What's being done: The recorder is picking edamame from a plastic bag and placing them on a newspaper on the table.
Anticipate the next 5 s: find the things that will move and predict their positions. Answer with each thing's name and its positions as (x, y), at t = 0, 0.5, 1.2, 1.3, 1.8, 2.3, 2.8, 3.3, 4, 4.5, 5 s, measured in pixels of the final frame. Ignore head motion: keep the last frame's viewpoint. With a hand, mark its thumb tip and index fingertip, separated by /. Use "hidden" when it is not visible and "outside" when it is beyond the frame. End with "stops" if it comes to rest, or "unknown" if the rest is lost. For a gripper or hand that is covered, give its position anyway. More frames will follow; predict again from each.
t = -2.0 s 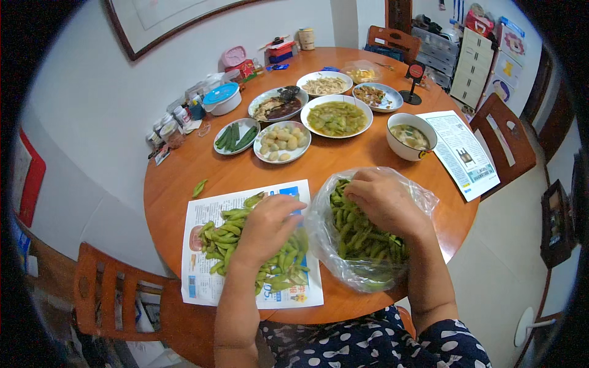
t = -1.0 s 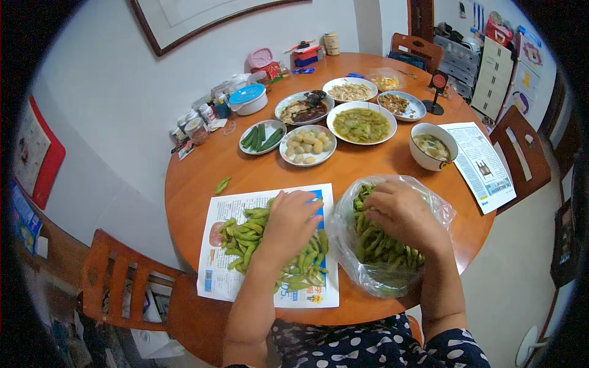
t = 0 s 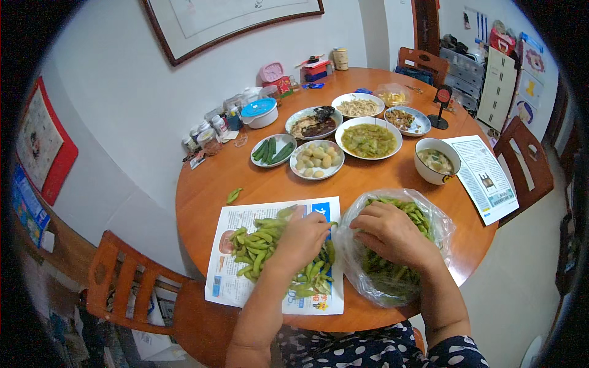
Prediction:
green edamame pod: (330, 224) (331, 225) (338, 220) (339, 224) (344, 229) hidden hidden hidden hidden hidden hidden
left hand: (325, 235)/(327, 229) (327, 240)/(329, 233) (328, 230)/(333, 223) (329, 233)/(334, 226) (335, 240)/(338, 226) (312, 216)/(313, 210) (314, 227)/(314, 217) (317, 236)/(315, 227) (309, 232)/(311, 229) (318, 224)/(320, 216) (331, 239)/(334, 225)
right hand: (359, 236)/(358, 227) (356, 239)/(354, 230) (350, 237)/(344, 219) (350, 237)/(344, 219) (351, 235)/(350, 228) (388, 216)/(388, 213) (384, 222)/(383, 214) (358, 236)/(353, 222) (351, 238)/(347, 226) (348, 242)/(343, 226) (347, 240)/(346, 232)

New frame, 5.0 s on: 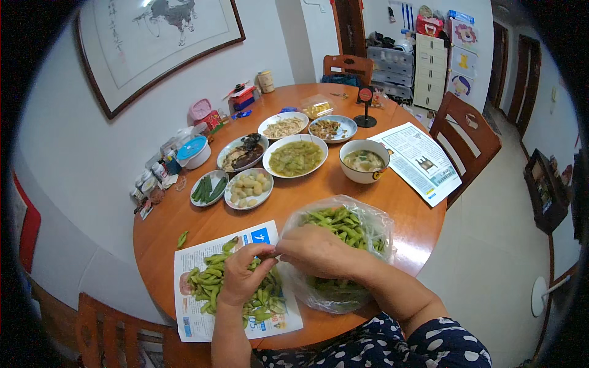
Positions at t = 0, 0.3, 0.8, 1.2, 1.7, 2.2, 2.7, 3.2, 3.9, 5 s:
left hand: (273, 261)/(271, 247) (274, 262)/(272, 246) (274, 264)/(274, 237) (255, 247)/(250, 229) (250, 252)/(250, 245) (259, 262)/(255, 259) (258, 251)/(255, 248) (278, 262)/(277, 253) (252, 257)/(247, 248) (250, 263)/(248, 258)
right hand: (286, 259)/(283, 252) (286, 258)/(284, 252) (286, 257)/(281, 251) (317, 222)/(311, 220) (330, 225)/(326, 224) (309, 237)/(302, 234) (302, 243)/(296, 236) (287, 265)/(284, 254) (320, 224)/(315, 222) (302, 244)/(296, 235)

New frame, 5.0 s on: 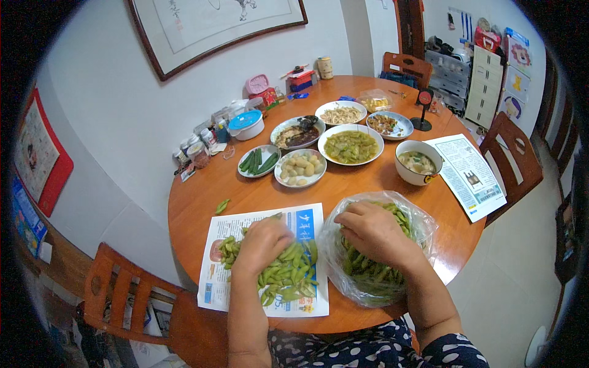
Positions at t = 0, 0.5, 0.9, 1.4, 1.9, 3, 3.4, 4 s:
left hand: (288, 241)/(288, 236) (315, 243)/(316, 238) (317, 246)/(319, 238) (296, 240)/(295, 234) (298, 252)/(295, 242) (281, 242)/(292, 235) (310, 240)/(319, 222) (308, 239)/(307, 221)
right hand: (347, 232)/(342, 222) (330, 248)/(329, 234) (331, 246)/(330, 240) (369, 213)/(369, 212) (362, 230)/(364, 228) (344, 235)/(345, 227) (336, 240)/(332, 226) (362, 216)/(360, 214)

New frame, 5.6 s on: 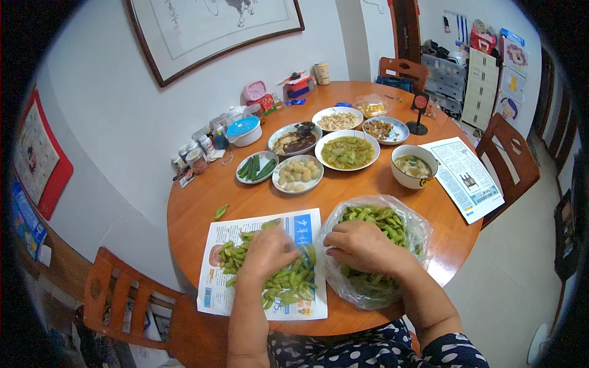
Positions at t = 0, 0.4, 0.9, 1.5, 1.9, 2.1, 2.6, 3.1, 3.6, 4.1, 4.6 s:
left hand: (297, 252)/(289, 248) (305, 240)/(305, 234) (314, 252)/(316, 244) (300, 241)/(300, 231) (302, 245)/(303, 234) (303, 245)/(305, 235) (302, 245)/(300, 239) (312, 242)/(313, 234) (290, 221)/(291, 213) (302, 244)/(301, 232) (296, 238)/(300, 229)
right hand: (332, 253)/(331, 244) (325, 252)/(315, 235) (326, 249)/(323, 245) (369, 220)/(369, 218) (364, 237)/(367, 235) (358, 236)/(363, 234) (342, 241)/(344, 235) (329, 250)/(326, 238) (356, 220)/(356, 218) (368, 219)/(370, 219) (364, 222)/(363, 218)

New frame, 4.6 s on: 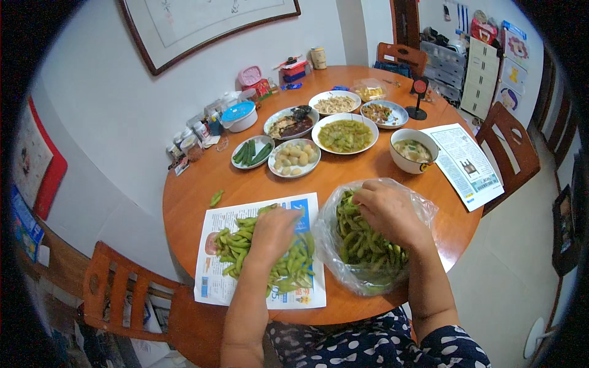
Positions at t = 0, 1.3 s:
left hand: (295, 224)/(298, 214) (287, 224)/(285, 214)

